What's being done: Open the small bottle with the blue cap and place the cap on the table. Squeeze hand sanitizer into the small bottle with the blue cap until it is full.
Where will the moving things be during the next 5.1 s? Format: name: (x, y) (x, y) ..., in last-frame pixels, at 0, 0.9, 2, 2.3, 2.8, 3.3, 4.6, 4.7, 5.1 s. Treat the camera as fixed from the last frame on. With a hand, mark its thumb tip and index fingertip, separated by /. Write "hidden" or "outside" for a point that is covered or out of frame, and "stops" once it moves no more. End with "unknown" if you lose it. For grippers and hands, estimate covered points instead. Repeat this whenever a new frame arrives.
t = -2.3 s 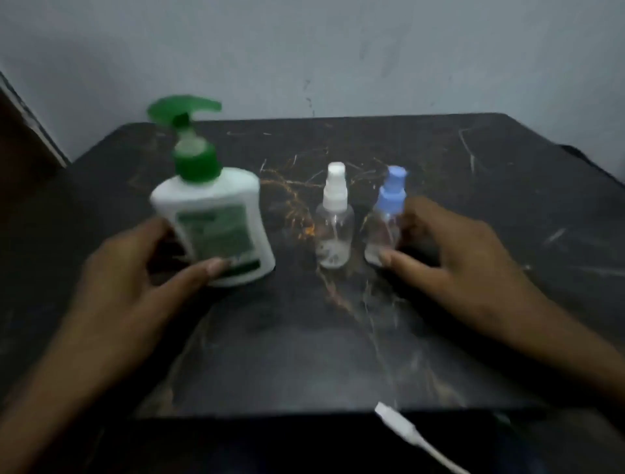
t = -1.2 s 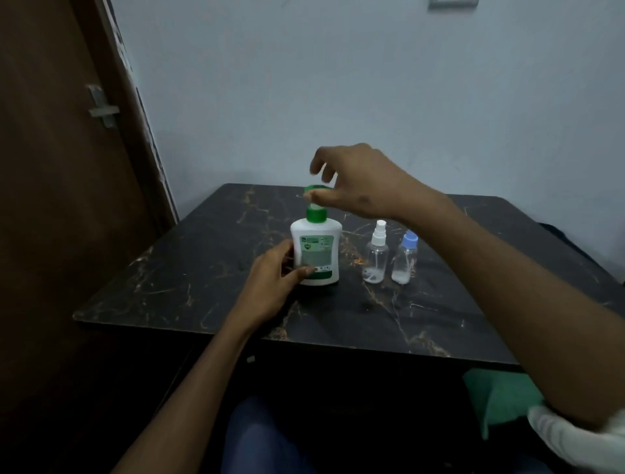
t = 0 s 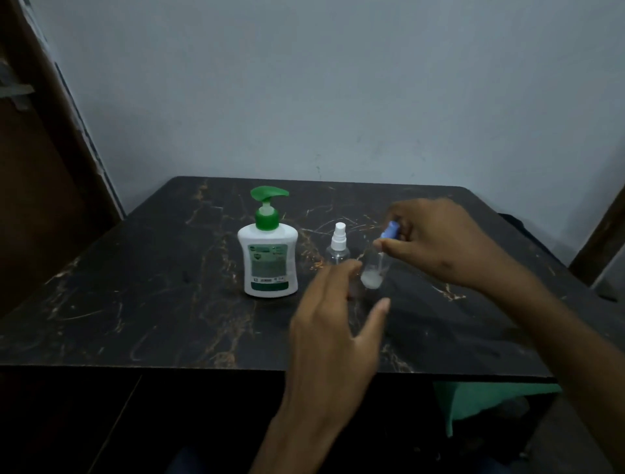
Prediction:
small clear bottle (blue-capped one): (376, 266) (362, 314) (310, 346) (315, 347) (324, 341) (363, 291) (313, 220) stops
blue spray cap with tube: (391, 233) (387, 276) (324, 255) (328, 253) (322, 266) stops
left hand: (390, 301)/(366, 267) (385, 323)/(379, 301) (317, 339)/(320, 315) (322, 342)/(325, 319) (334, 337)/(335, 313) (373, 292)/(367, 276) (264, 164)/(266, 175) stops
right hand: (376, 239)/(392, 243) (365, 299)/(377, 298) (336, 258)/(325, 250) (341, 254)/(326, 251) (345, 250)/(330, 233) (365, 324)/(358, 285) (312, 235)/(323, 209) (313, 235)/(323, 208) (319, 249)/(333, 217)

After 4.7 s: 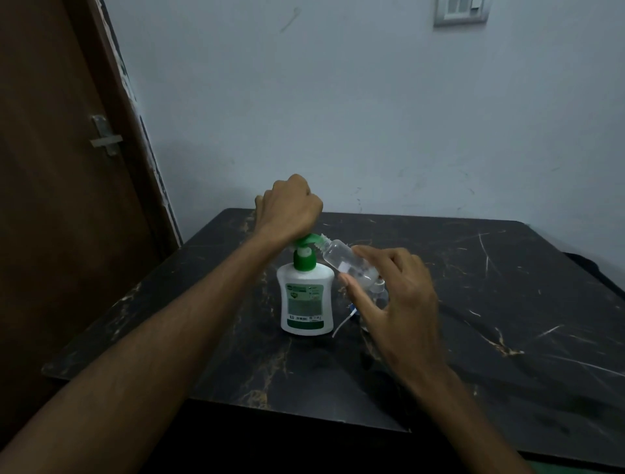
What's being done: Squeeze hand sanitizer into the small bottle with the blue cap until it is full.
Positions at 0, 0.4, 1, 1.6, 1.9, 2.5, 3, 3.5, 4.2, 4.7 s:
left hand: (305, 201)/(306, 212) (308, 201)/(307, 210) (313, 198)/(313, 205) (322, 202)/(325, 209) (323, 199)/(326, 207) (330, 201)/(332, 210) (313, 202)/(324, 214) (315, 211)/(322, 219) (316, 213)/(318, 218) (317, 215)/(317, 218)
right hand: (349, 277)/(359, 250) (355, 291)/(369, 260) (356, 297)/(370, 268) (359, 296)/(373, 271) stops

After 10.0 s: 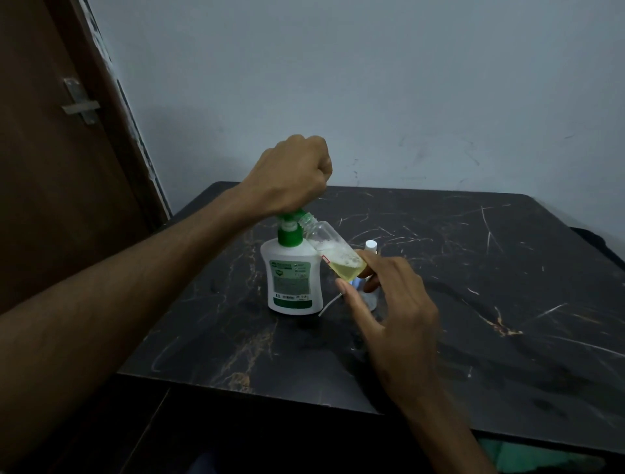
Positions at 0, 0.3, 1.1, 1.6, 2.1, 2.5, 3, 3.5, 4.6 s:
right hand: (345, 281)/(358, 254) (345, 281)/(358, 256) (345, 279)/(359, 254) (347, 281)/(359, 256) (344, 282)/(357, 257) (344, 283)/(357, 257) (344, 282)/(358, 258) (343, 283)/(358, 259) (330, 274)/(343, 242)

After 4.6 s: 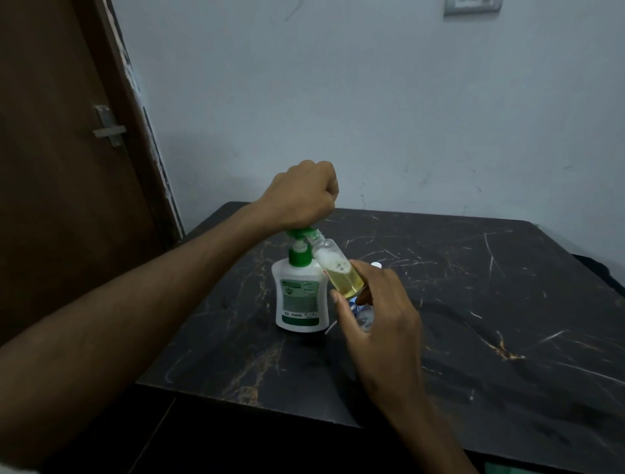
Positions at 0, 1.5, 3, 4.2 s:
left hand: (312, 205)/(319, 214) (303, 181)/(306, 190) (305, 182)/(307, 187) (313, 204)/(313, 205)

